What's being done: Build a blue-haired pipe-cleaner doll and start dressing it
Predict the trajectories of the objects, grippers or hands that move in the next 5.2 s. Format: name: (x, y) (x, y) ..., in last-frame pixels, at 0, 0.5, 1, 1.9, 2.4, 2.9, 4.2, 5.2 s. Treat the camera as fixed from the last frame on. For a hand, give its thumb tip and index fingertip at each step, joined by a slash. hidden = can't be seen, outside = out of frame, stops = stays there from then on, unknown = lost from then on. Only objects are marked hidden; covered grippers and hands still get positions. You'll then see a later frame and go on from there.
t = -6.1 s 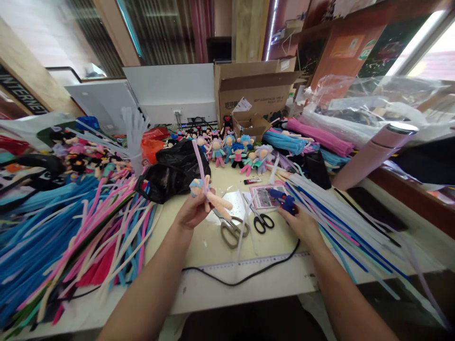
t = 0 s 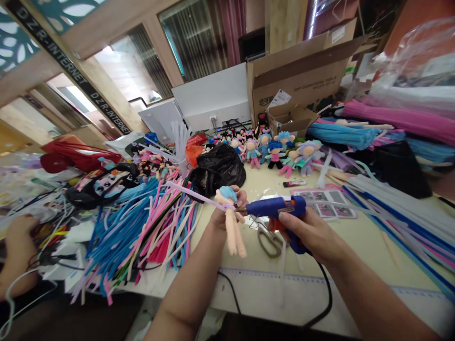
blue-haired pipe-cleaner doll: hidden (229, 218) (240, 204) (263, 215) (265, 215) (266, 215) (252, 201) (256, 202)
blue hot glue gun: (281, 210) (279, 214) (345, 200) (343, 209) (342, 213) stops
lavender pipe cleaner: hidden (197, 196) (215, 181) (289, 204) (280, 208) (272, 210) (258, 201) (260, 203)
right hand: (277, 213)/(270, 228) (272, 219)/(272, 230) (333, 204)/(340, 207) (295, 218)/(279, 211) (283, 215)/(280, 213) (278, 213)/(276, 215) (255, 203)/(253, 200) (258, 200)/(256, 203)

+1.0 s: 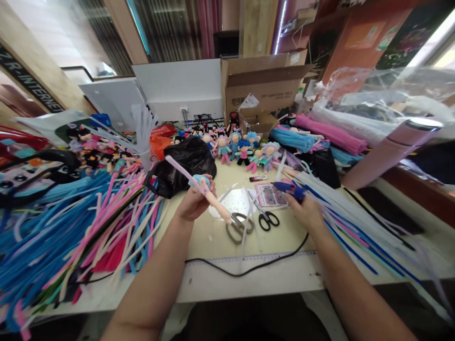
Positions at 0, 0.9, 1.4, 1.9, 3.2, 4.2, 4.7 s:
blue-haired pipe-cleaner doll: (210, 196) (231, 206) (232, 206) (234, 206) (222, 194) (225, 195) (225, 197)
blue hot glue gun: (293, 191) (291, 198) (291, 202) stops
lavender pipe cleaner: (185, 173) (253, 194) (246, 198) (239, 201) (227, 194) stops
left hand: (207, 189)/(210, 178) (231, 204)/(230, 196) unknown
right hand: (285, 194)/(289, 197) (258, 206)/(245, 200) (248, 204)/(246, 203) (244, 203)/(242, 204) (224, 195)/(223, 193) (227, 193)/(225, 195) (227, 196)/(225, 198)

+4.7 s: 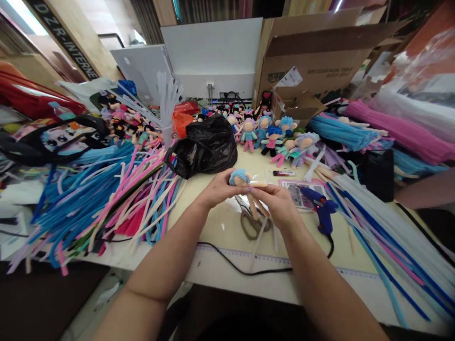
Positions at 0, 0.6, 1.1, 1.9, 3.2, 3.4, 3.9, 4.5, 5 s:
blue-haired pipe-cleaner doll: (246, 189) (243, 188) (227, 190) hidden hidden (205, 186) (216, 171) (239, 182) (245, 190)
lavender pipe cleaner: (250, 189) (244, 186) (234, 187) (232, 195) (221, 187) (210, 182) (215, 165) (230, 191) (236, 196)
left hand: (252, 190)/(245, 182) (243, 184)/(242, 180) (226, 176)/(235, 173) unknown
right hand: (249, 189)/(246, 189) (257, 184)/(256, 180) (240, 196)/(244, 194) (244, 205)/(239, 196) (225, 228)/(223, 196) (230, 227)/(223, 205) (265, 180)/(260, 182) (258, 187)/(255, 180) (252, 187)/(248, 189)

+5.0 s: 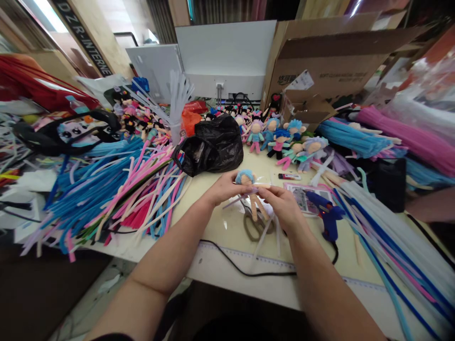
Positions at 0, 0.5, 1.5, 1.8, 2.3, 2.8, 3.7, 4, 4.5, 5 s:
blue-haired pipe-cleaner doll: (251, 190) (251, 191) (251, 190) (251, 190) (251, 192) (249, 190) (251, 190) (253, 193) (260, 190) (253, 192)
lavender pipe cleaner: (242, 196) (249, 193) (252, 190) (253, 190) (253, 192) (251, 190) (251, 190) (252, 194) (249, 191) (251, 196)
left hand: (257, 189)/(253, 183) (258, 189)/(254, 183) (259, 188)/(255, 181) (258, 189)/(254, 180) (258, 191)/(254, 183) (256, 189)/(251, 180) (255, 195)/(256, 179) (257, 196)/(255, 183) (247, 183)/(249, 173) (257, 191)/(252, 181)
right hand: (258, 188)/(253, 190) (255, 189)/(253, 190) (256, 189)/(253, 189) (257, 186)/(252, 189) (251, 191)/(251, 193) (250, 193)/(249, 190) (256, 190)/(254, 184) (253, 191)/(257, 182) (259, 189)/(262, 179) (262, 187)/(264, 177)

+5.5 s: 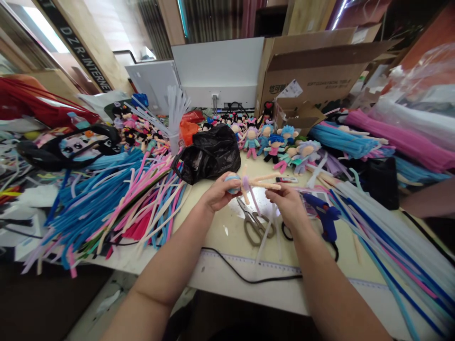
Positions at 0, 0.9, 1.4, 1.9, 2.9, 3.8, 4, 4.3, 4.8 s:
blue-haired pipe-cleaner doll: (247, 185) (243, 177) (229, 173) (257, 197) (255, 201) (258, 208) (259, 208) (260, 207) (238, 185)
lavender pipe cleaner: (250, 189) (257, 184) (245, 182) (254, 192) (255, 193) (266, 193) (264, 196) (265, 195) (254, 183)
left hand: (243, 183)/(236, 181) (242, 184)/(241, 176) (229, 176)/(231, 172) (246, 198)/(250, 196) (247, 200)/(252, 198) (252, 207)/(258, 207) (252, 207)/(257, 208) (253, 208)/(259, 207) (243, 184)/(242, 184)
right hand: (266, 191)/(268, 189) (272, 185)/(271, 185) (282, 178)/(285, 195) (272, 186)/(271, 185) (270, 188)/(266, 191) (292, 184)/(292, 193) (278, 197)/(272, 190) (275, 197)/(270, 197) (270, 190)/(266, 188)

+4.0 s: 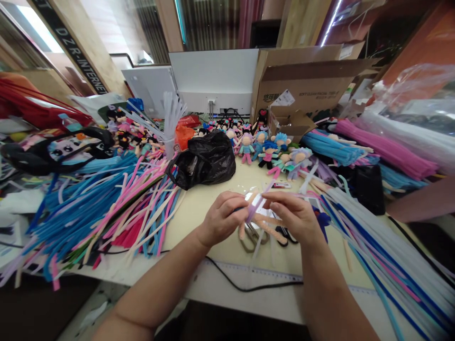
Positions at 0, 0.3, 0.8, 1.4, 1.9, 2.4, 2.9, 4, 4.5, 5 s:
blue-haired pipe-cleaner doll: (252, 215) (253, 214) (232, 192) (239, 198) stops
lavender pipe cleaner: (257, 203) (258, 202) (248, 190) (241, 195) (241, 195) (240, 194) (240, 194) (241, 197) stops
left hand: (246, 214)/(250, 215) (247, 215)/(252, 214) (237, 191)/(237, 191) (244, 198)/(243, 193) (243, 197)/(242, 194) (243, 197)/(242, 194) (243, 196)/(242, 194) stops
right hand: (271, 204)/(265, 197) (268, 204)/(263, 204) (263, 197)/(259, 194) (249, 202)/(248, 197) (246, 202)/(248, 198) (246, 203)/(244, 201) (245, 202)/(245, 197) (249, 202)/(247, 202) (249, 204)/(248, 206) (254, 199)/(251, 199)

